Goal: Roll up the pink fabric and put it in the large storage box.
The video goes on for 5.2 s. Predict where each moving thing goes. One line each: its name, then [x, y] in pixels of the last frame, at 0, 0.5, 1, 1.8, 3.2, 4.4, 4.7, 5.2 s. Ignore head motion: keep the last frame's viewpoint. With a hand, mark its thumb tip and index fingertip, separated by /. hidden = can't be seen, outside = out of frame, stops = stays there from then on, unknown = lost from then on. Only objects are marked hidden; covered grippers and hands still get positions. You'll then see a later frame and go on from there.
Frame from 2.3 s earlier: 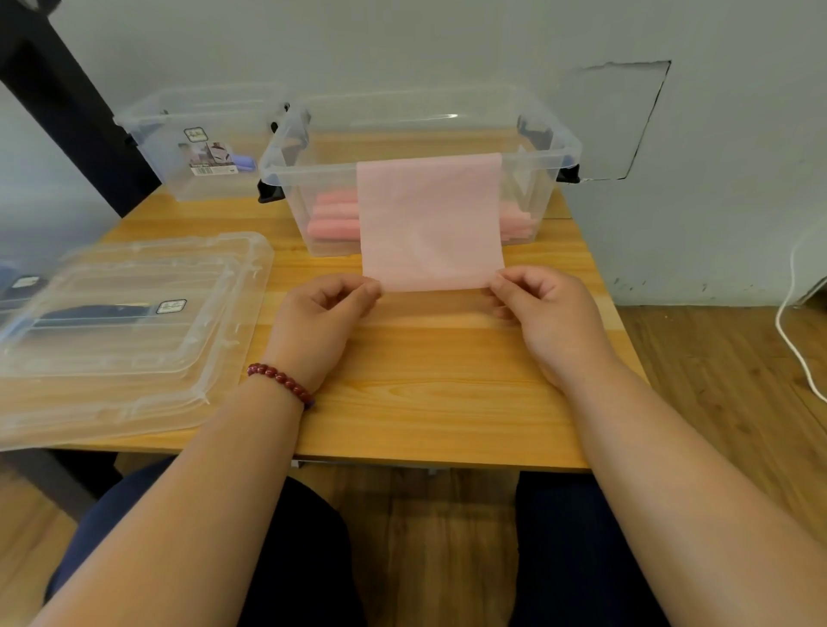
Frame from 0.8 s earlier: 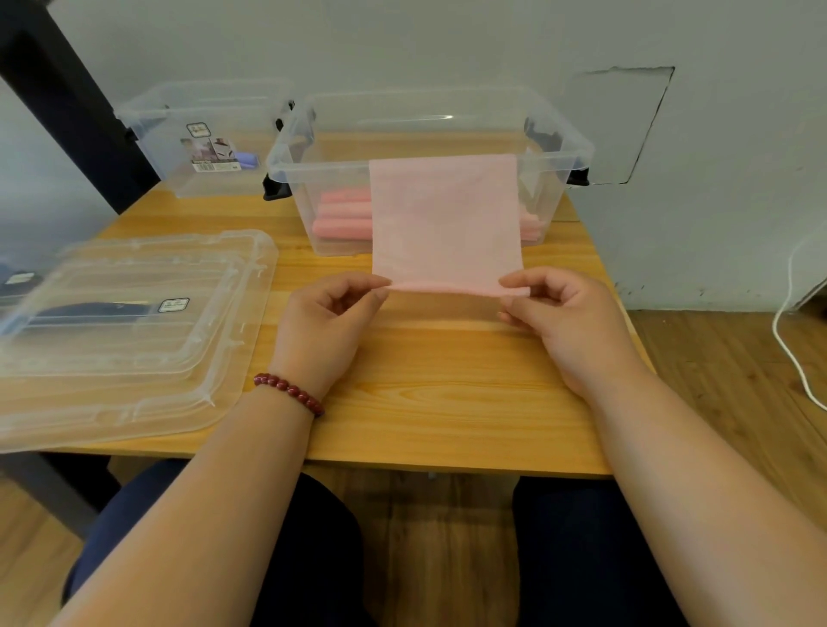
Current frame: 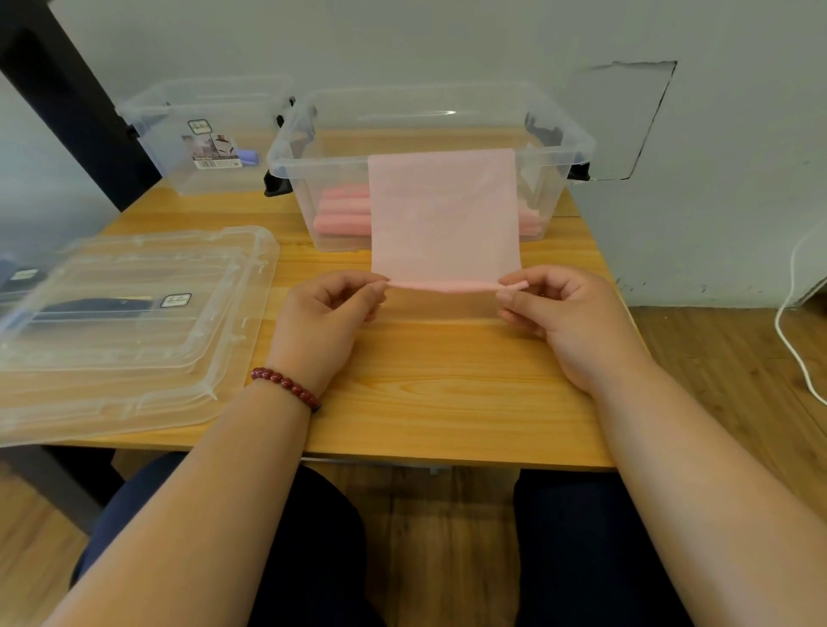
right hand: [498, 292]/[499, 282] [505, 279]/[505, 275] [509, 278]/[502, 278] [506, 278]/[511, 274] [506, 278]/[506, 274] [507, 280]/[508, 273] [508, 280]/[503, 278] [500, 285]/[498, 278]

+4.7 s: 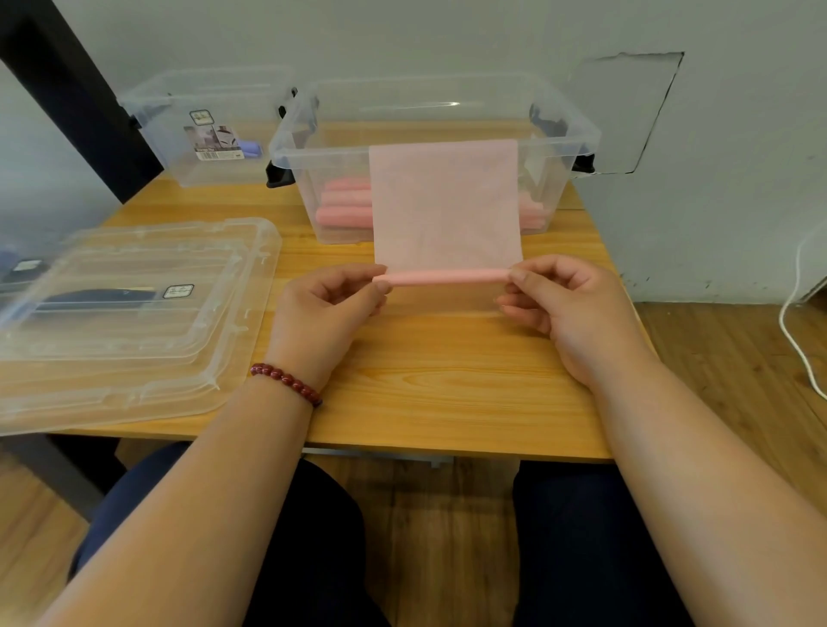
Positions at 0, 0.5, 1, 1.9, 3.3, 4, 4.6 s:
right hand: [511, 272]/[506, 270] [503, 276]/[501, 270] [508, 268]/[505, 267] [507, 273]/[502, 268] [507, 270]/[506, 262] [512, 263]/[500, 247] [503, 265]/[493, 259]

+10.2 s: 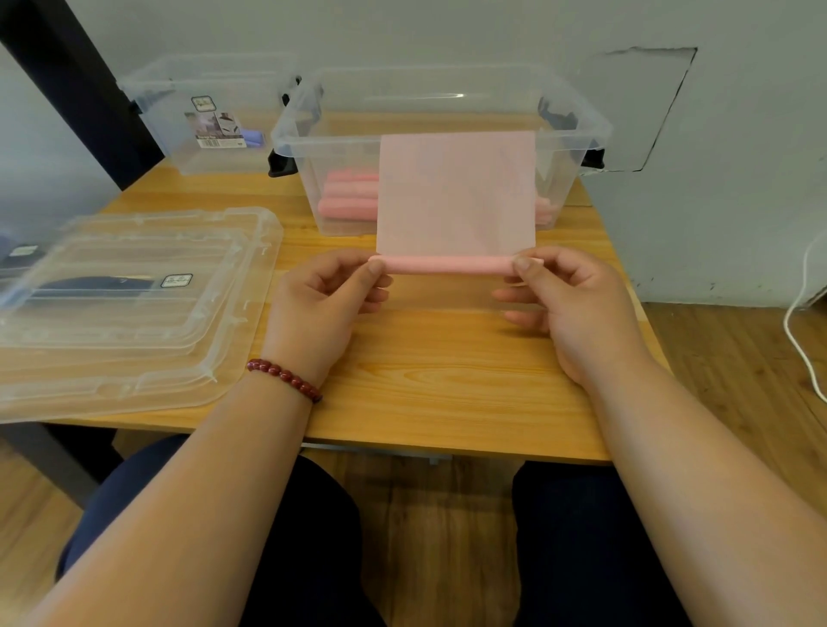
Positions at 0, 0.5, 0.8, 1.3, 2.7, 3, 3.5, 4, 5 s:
left hand: [374, 263]/[384, 258] [383, 269]/[379, 252] [378, 266]/[380, 258] [381, 267]/[379, 252] [380, 266]/[379, 249] [384, 267]/[387, 251] [392, 279]/[402, 251] [386, 270]/[395, 248] [395, 273]/[402, 252]

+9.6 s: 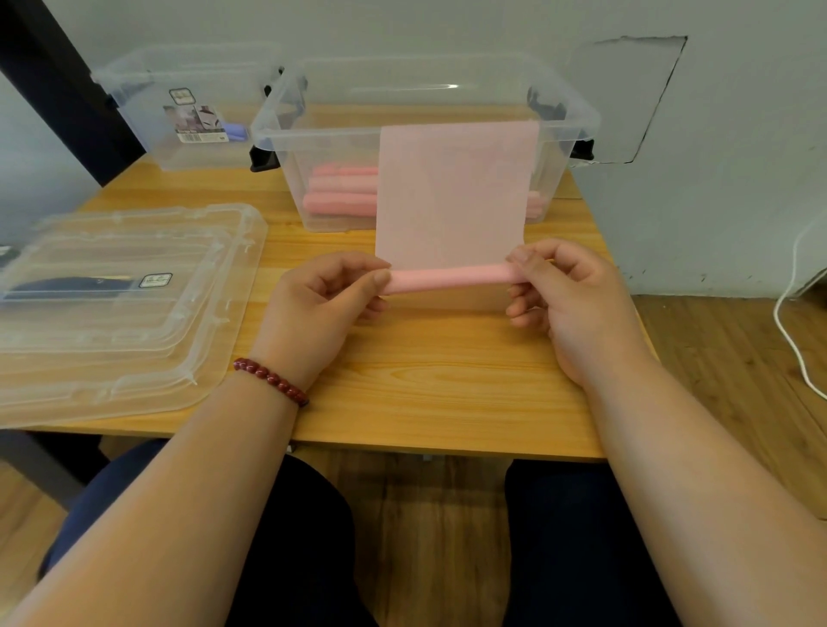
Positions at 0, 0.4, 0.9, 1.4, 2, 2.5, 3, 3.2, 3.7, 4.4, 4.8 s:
left hand: [381, 275]/[387, 264] [376, 268]/[387, 256] [385, 273]/[390, 256] [392, 276]/[404, 254] [385, 272]/[397, 253] [389, 273]/[405, 264] [388, 272]/[405, 278] [388, 276]/[393, 245] [376, 263]/[390, 253] [373, 263]/[388, 254] [374, 266]/[382, 259]
right hand: [512, 252]/[508, 258] [512, 251]/[509, 257] [511, 258]/[505, 263] [520, 243]/[512, 255] [514, 254]/[509, 258] [514, 257]/[513, 260] [520, 255]/[510, 258] [517, 264]/[508, 256] [519, 255]/[512, 258] [517, 256]/[522, 254] [504, 269]/[504, 248]

